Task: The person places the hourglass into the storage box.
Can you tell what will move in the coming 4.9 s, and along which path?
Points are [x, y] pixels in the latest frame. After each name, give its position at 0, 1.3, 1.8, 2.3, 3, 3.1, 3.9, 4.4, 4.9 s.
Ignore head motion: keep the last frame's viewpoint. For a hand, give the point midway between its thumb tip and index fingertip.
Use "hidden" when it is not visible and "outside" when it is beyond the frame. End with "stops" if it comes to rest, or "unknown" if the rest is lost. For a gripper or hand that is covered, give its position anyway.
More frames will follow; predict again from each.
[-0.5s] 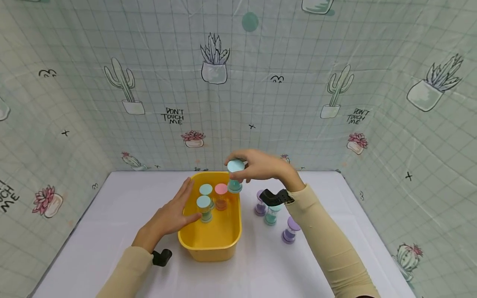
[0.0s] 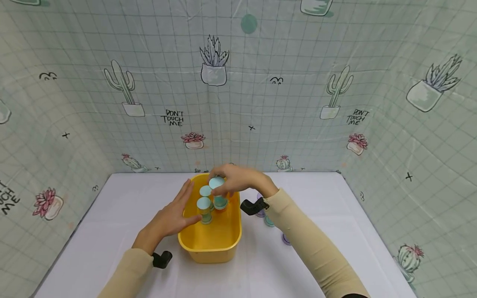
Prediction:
light blue hourglass: [218, 193] [217, 209] stops
right hand: [213, 188] [215, 207] [218, 209] [217, 209] [215, 201] [217, 199] [275, 204] [300, 210] [302, 218]

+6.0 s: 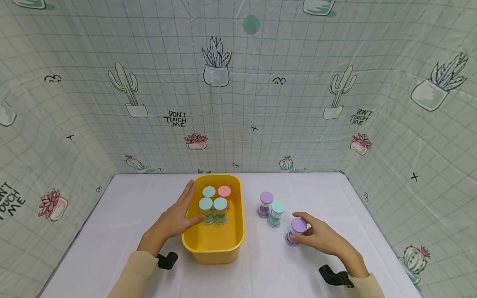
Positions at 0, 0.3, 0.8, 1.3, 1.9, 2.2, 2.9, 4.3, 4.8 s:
purple hourglass: [296, 231] [296, 231] [286, 229] [269, 223] [249, 212] [234, 210] [220, 211] [208, 223] [207, 224]
right hand: [292, 224] [291, 224] [281, 223] [265, 220] [244, 209] [230, 208] [215, 208] [206, 221] [205, 225]

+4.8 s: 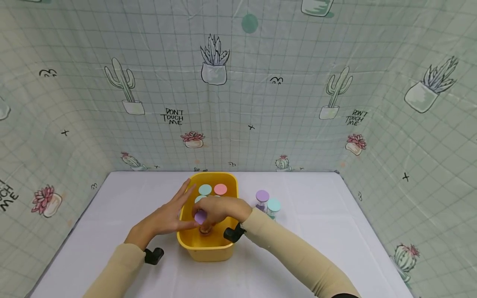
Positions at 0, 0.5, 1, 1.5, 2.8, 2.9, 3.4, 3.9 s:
right hand: [201, 223] [200, 223] [198, 219] [201, 209] [262, 175] [262, 178] [260, 193] [256, 196]

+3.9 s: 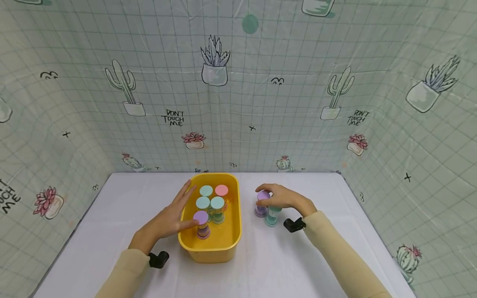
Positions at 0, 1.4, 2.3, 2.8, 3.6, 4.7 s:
purple hourglass: [262, 204] [263, 205] [256, 192] [246, 187] [221, 211] [218, 220]
right hand: [257, 197] [260, 198] [253, 185] [241, 182] [219, 207] [216, 220]

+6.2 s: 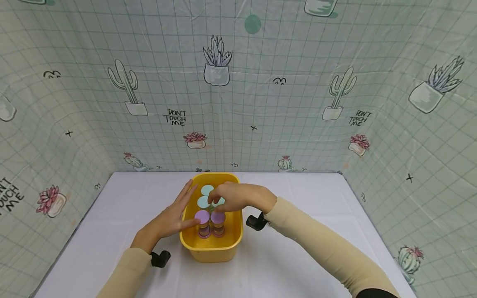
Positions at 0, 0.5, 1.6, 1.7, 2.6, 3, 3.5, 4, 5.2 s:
mint green hourglass: [276, 211] [276, 211] [276, 211] [276, 211] [276, 212] [275, 212] [275, 213] [273, 212] [250, 178]
right hand: [216, 207] [244, 190] [275, 199] [275, 199] [271, 207] [272, 208] [272, 209] [269, 208] [247, 176]

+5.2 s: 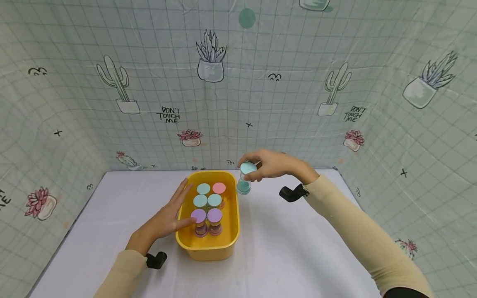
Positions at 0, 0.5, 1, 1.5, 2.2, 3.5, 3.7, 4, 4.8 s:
mint green hourglass: [246, 178] [228, 184] [217, 201] [210, 212] [203, 224] [198, 236] stops
right hand: [243, 174] [226, 182] [213, 198] [207, 208] [201, 224] [200, 241] [200, 240] [201, 239] [198, 236]

